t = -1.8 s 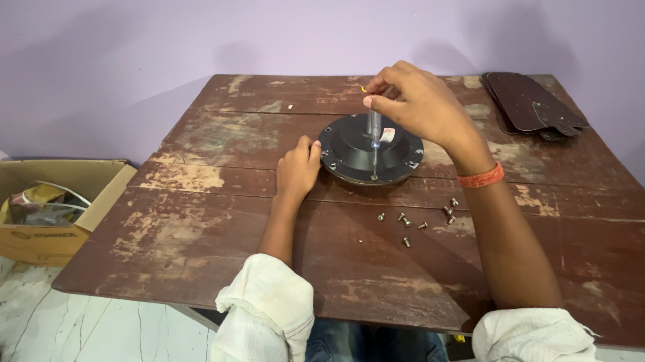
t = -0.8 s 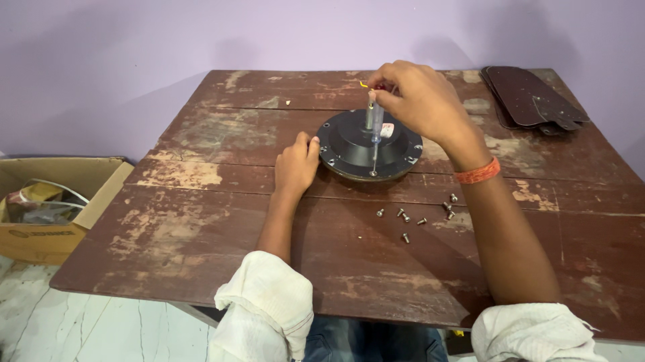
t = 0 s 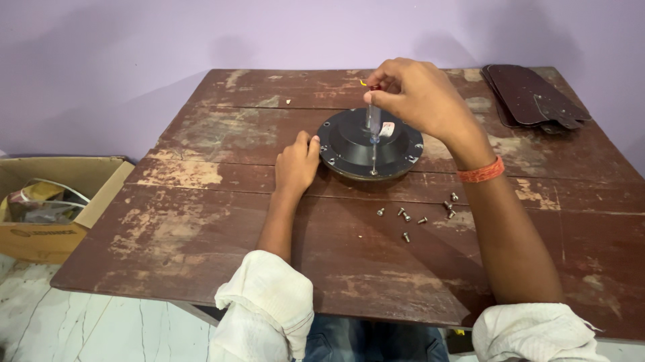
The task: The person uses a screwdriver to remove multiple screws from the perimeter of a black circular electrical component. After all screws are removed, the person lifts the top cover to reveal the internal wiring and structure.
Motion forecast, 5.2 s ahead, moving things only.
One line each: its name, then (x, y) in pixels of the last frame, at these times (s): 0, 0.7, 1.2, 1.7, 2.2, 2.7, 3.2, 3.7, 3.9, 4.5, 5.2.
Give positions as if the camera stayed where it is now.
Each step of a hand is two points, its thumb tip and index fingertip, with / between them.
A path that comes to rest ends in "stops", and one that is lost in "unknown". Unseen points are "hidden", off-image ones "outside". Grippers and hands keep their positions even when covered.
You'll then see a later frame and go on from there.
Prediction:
screwdriver with clear handle and red cap: (375, 127) (373, 127) (408, 78) hidden hidden hidden hidden hidden hidden hidden (452, 123)
black round fan motor with shaft: (370, 143) (370, 143) (370, 143) (370, 143) (370, 143) (370, 143) (370, 143) (367, 139) (366, 140) (371, 132) (379, 126)
small silver screw: (373, 172) (373, 172) (374, 172) (374, 172) (373, 173) (380, 197) (391, 214) stops
left hand: (315, 137)/(309, 145) (316, 137)/(308, 144) (317, 138)/(310, 144) (316, 137)/(310, 144) (314, 137)/(307, 143) (316, 137)/(309, 144) (323, 133)/(314, 145) (322, 131)/(316, 127) (321, 133)/(315, 124) (325, 136)/(320, 117) (318, 140)/(329, 96)
right hand: (368, 97)/(372, 86) (364, 104)/(370, 85) (413, 73)/(395, 70) (380, 177)/(376, 158) (376, 179)/(376, 169) (381, 198)/(381, 199) (412, 148)/(416, 157) (423, 132)/(423, 143) (411, 140)/(414, 152) (416, 138)/(418, 142) (429, 130)/(433, 118)

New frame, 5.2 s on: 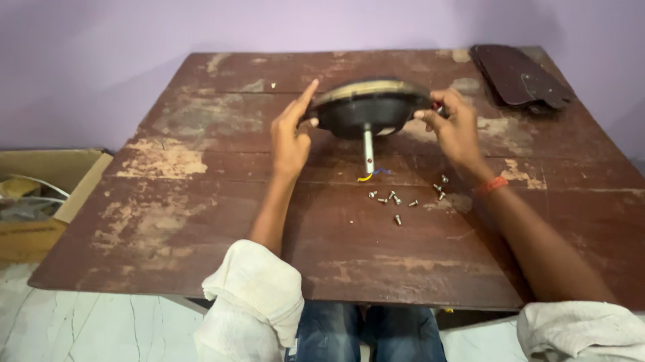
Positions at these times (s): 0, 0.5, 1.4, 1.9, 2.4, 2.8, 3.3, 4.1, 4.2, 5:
screwdriver with clear handle and red cap: (439, 109) (446, 108) (438, 133) (419, 145) (445, 138) (387, 130) (376, 137) hidden hidden (411, 112)
black round fan motor with shaft: (367, 113) (370, 104) (356, 117) (337, 145) (339, 144) (340, 146) (338, 145) (335, 144) (332, 145) (339, 144)
round motor cover, black with grey inside: (368, 82) (368, 56) (357, 82) (341, 122) (345, 121) (345, 123) (344, 122) (338, 120) (335, 121) (343, 116)
left hand: (305, 129)/(315, 83) (312, 100)/(309, 75) (312, 96)/(313, 87) (270, 93)/(299, 104) (280, 94)/(301, 103) (282, 94)/(303, 104) (280, 92)/(305, 104) (278, 97)/(300, 105) (279, 98)/(300, 107) (286, 99)/(283, 78)
right hand: (417, 117)/(420, 105) (420, 104)/(425, 93) (406, 119)/(413, 109) (387, 169)/(398, 146) (624, 67)/(540, 134) (496, 74)/(447, 127) (467, 101)/(427, 144) (373, 163)/(376, 126) (365, 160)/(370, 125) (375, 128)/(369, 112)

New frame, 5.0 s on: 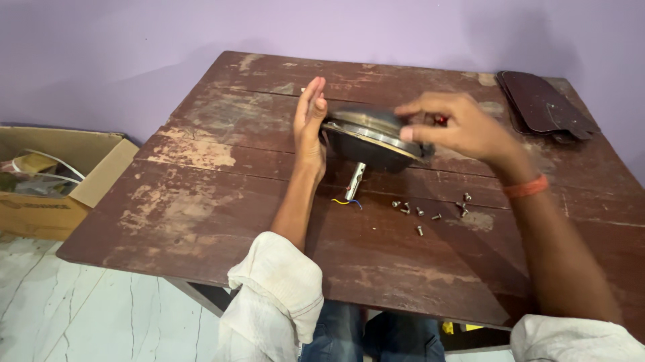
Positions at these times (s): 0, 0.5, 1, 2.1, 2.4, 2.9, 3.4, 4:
screwdriver with clear handle and red cap: (444, 122) hidden hidden (520, 167) (538, 164) stops
black round fan motor with shaft: (371, 147) (378, 150) (376, 146) (360, 133) (347, 129) (347, 119) stops
round motor cover, black with grey inside: (375, 121) (389, 106) (435, 120) (435, 121) (436, 126) (460, 150) (453, 146) (450, 146)
left hand: (321, 99)/(317, 78) (337, 99)/(330, 80) (331, 100)/(313, 82) (353, 104)/(340, 102) (333, 94)/(334, 88) (342, 102)/(323, 76) (331, 113)/(318, 77) (333, 111)/(316, 76)
right hand: (407, 134)/(400, 119) (421, 103)/(429, 108) (472, 120)/(480, 135) (449, 135)/(454, 134) (434, 146)/(443, 151) (414, 152)/(412, 155) (435, 139)/(425, 140) (451, 148)/(443, 143)

